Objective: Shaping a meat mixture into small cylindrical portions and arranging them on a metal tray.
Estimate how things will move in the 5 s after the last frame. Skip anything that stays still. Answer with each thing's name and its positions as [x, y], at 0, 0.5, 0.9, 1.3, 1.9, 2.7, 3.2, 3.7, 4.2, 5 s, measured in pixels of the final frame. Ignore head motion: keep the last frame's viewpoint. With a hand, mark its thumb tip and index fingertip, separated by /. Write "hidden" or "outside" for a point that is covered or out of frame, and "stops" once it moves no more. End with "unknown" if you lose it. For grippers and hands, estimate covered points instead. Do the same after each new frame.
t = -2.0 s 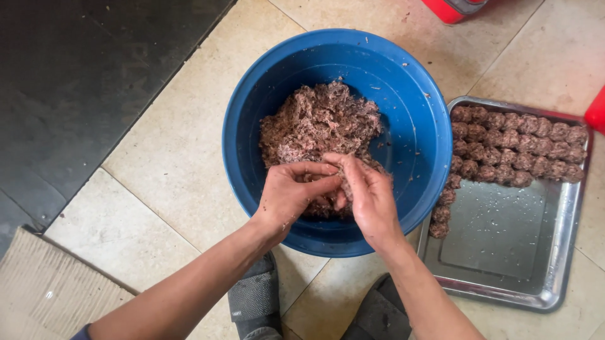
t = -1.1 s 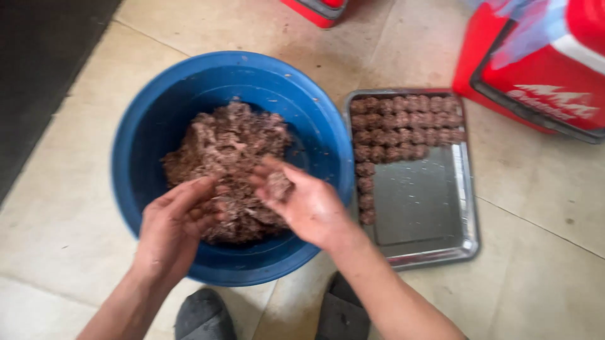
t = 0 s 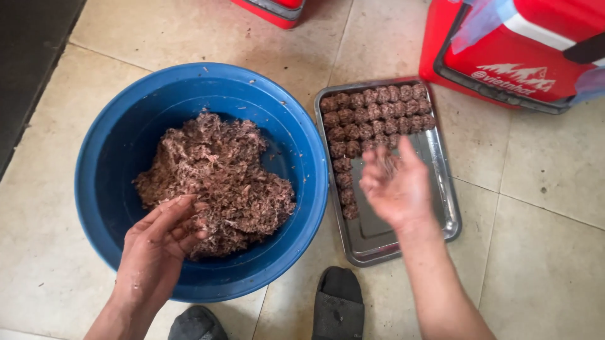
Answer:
shaped meat portion: [389, 168] [422, 153] [398, 147] stops
shaped meat portion: hidden hidden hidden hidden hidden hidden hidden hidden [179, 184] [232, 172]
handful of meat mixture: hidden hidden hidden hidden hidden [173, 222] [171, 195] [184, 189] [183, 208] [168, 221]
left hand: [177, 207]/[192, 196] [173, 211]/[191, 199] [161, 203]/[181, 195] [108, 192]/[119, 193] [116, 203]/[141, 198] [130, 180]/[190, 191] [170, 182]/[194, 191] [165, 151]/[216, 175] [164, 158]/[202, 176] [152, 178]/[186, 189]
right hand: [407, 138]/[389, 151] [436, 131]/[417, 136] [416, 143]/[417, 129] [230, 193]/[216, 177] [226, 232]/[205, 225] [194, 186]/[189, 185] [149, 183]/[177, 202] [177, 174]/[189, 186] [241, 138]/[241, 177] [263, 163]/[245, 157]

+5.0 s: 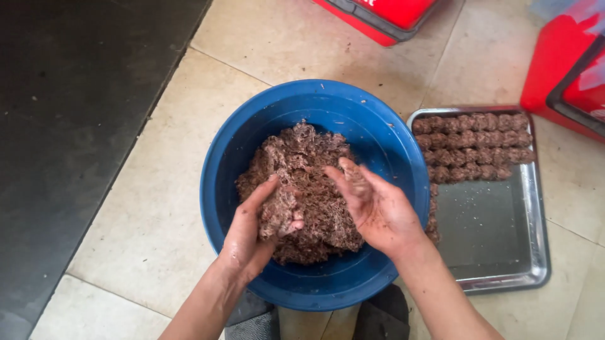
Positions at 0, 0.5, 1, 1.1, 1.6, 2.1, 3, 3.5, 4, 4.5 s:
shaped meat portion: [354, 178] [344, 193] [387, 194] [414, 175] [446, 199] [440, 194] stops
shaped meat portion: hidden hidden hidden hidden hidden hidden hidden [330, 214] [365, 203] [352, 216]
handful of meat mixture: [278, 212] [288, 219] [297, 225] [297, 223] [297, 219] [294, 225] [302, 222] [306, 236] [294, 222] [293, 221]
left hand: [272, 170]/[294, 184] [273, 184]/[310, 201] [274, 188]/[313, 203] [282, 190]/[317, 204] [290, 189]/[312, 197] [288, 194]/[307, 195] [289, 184]/[307, 212] [303, 188]/[324, 219] [294, 192]/[307, 196] [292, 191]/[306, 199]
right hand: [367, 170]/[347, 161] [364, 174]/[334, 167] [398, 163]/[387, 184] [435, 160]/[408, 145] [453, 191]/[452, 183] [454, 199]/[459, 187] [317, 210]/[305, 198] [302, 205]/[317, 226] [369, 169]/[367, 198] [358, 172]/[365, 208]

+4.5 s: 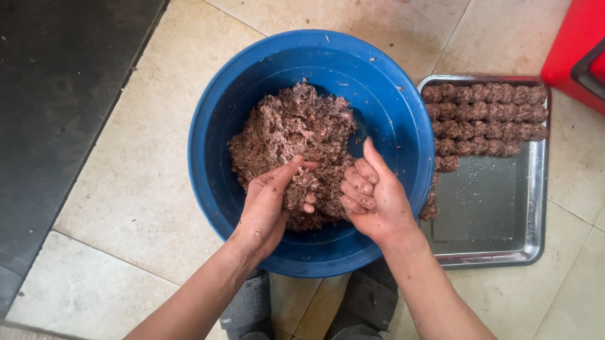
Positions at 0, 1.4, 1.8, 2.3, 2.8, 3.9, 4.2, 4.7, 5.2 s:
shaped meat portion: [365, 189] [418, 181] [480, 188] [470, 167] stops
shaped meat portion: hidden hidden hidden hidden hidden [368, 192] [350, 173] [365, 195] [369, 197]
handful of meat mixture: [299, 191] [296, 195] [294, 195] [294, 197] [310, 201] [297, 189] stops
left hand: [299, 159]/[313, 167] [292, 161]/[316, 172] [289, 161]/[314, 173] [292, 164]/[309, 175] [304, 161]/[334, 194] [284, 162]/[303, 169] [285, 162]/[304, 164] [285, 164]/[306, 169] [289, 160]/[311, 173]
right hand: [372, 140]/[378, 181] [446, 151]/[416, 166] [491, 168]/[476, 173] [489, 174]/[495, 160] [311, 176]/[328, 198] [391, 143]/[384, 186] [365, 163]/[349, 145] [374, 154]/[372, 183] [377, 156]/[382, 194]

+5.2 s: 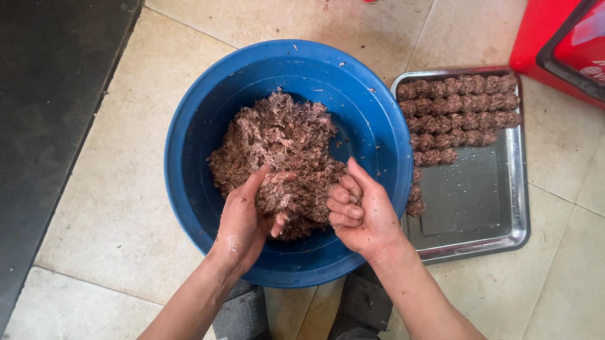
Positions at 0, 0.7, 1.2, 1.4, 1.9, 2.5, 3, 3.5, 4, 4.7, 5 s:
shaped meat portion: [352, 196] [490, 176] [478, 162] [489, 162] [455, 153] stops
shaped meat portion: hidden hidden hidden hidden hidden hidden [319, 191] [345, 190] [331, 177] [336, 179] [347, 199]
handful of meat mixture: [275, 195] [275, 199] [274, 199] [275, 198] [286, 192] [288, 217] [286, 214] [280, 200] [276, 199] [273, 196] [271, 195]
left hand: [268, 169]/[292, 179] [264, 173]/[294, 180] [264, 172]/[293, 180] [265, 172]/[293, 181] [275, 177]/[302, 172] [281, 179]/[305, 208] [291, 183]/[299, 179] [282, 175]/[293, 168] [273, 172]/[288, 167] stops
right hand: [355, 156]/[363, 193] [505, 151]/[484, 161] [457, 159]/[464, 148] [472, 157]/[476, 151] [474, 165]/[480, 145] [290, 179]/[297, 196] [289, 191]/[287, 170] [341, 155]/[329, 151] [343, 160]/[325, 146] [345, 158]/[326, 154] [341, 155]/[357, 196]

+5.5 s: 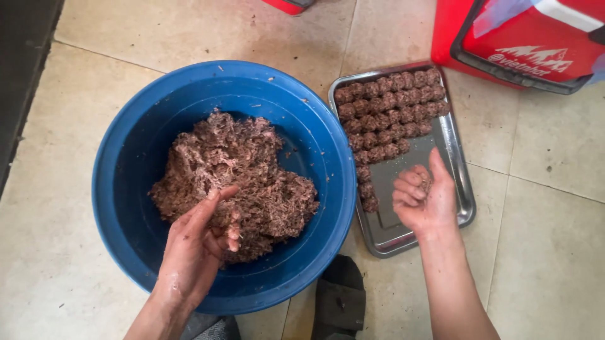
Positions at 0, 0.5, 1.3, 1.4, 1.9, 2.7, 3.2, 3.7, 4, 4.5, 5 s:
shaped meat portion: [423, 186] [446, 136] [430, 125] stops
handful of meat mixture: [223, 219] [216, 225] [240, 205] [241, 210] hidden hidden hidden hidden hidden hidden hidden
left hand: [211, 196]/[237, 188] [205, 205]/[229, 199] [197, 189]/[249, 179] [202, 189]/[262, 187] [142, 196]/[196, 169] [161, 216]/[180, 162] [195, 204]/[210, 191] [234, 202]/[240, 195] [230, 210]/[232, 200] [196, 196]/[212, 193] [182, 203]/[203, 197]
right hand: [436, 151]/[430, 174] [432, 138]/[441, 127] [313, 171]/[309, 154] [243, 230]/[229, 195] [241, 223]/[237, 207] [272, 182]/[266, 172] [254, 185]/[249, 177] [233, 219]/[228, 202] [243, 221]/[242, 206] [264, 182]/[252, 174] [261, 188]/[255, 182]

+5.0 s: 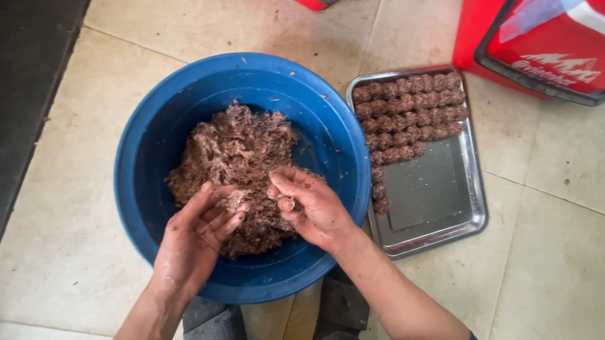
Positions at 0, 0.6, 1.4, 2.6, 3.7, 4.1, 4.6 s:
shaped meat portion: [291, 202] [310, 184] [315, 192] [472, 171] [489, 134] [474, 137] [465, 127]
left hand: [201, 192]/[221, 187] [201, 189]/[231, 190] [210, 189]/[236, 190] [183, 202]/[210, 200] [173, 206]/[201, 208] [165, 207]/[195, 211] [174, 208]/[202, 207]
right hand: [280, 182]/[274, 176] [313, 163]/[297, 170] [327, 153]/[307, 175] [488, 150]/[471, 146] [480, 137]/[490, 120] [473, 139]/[475, 132] [477, 135]/[481, 122]

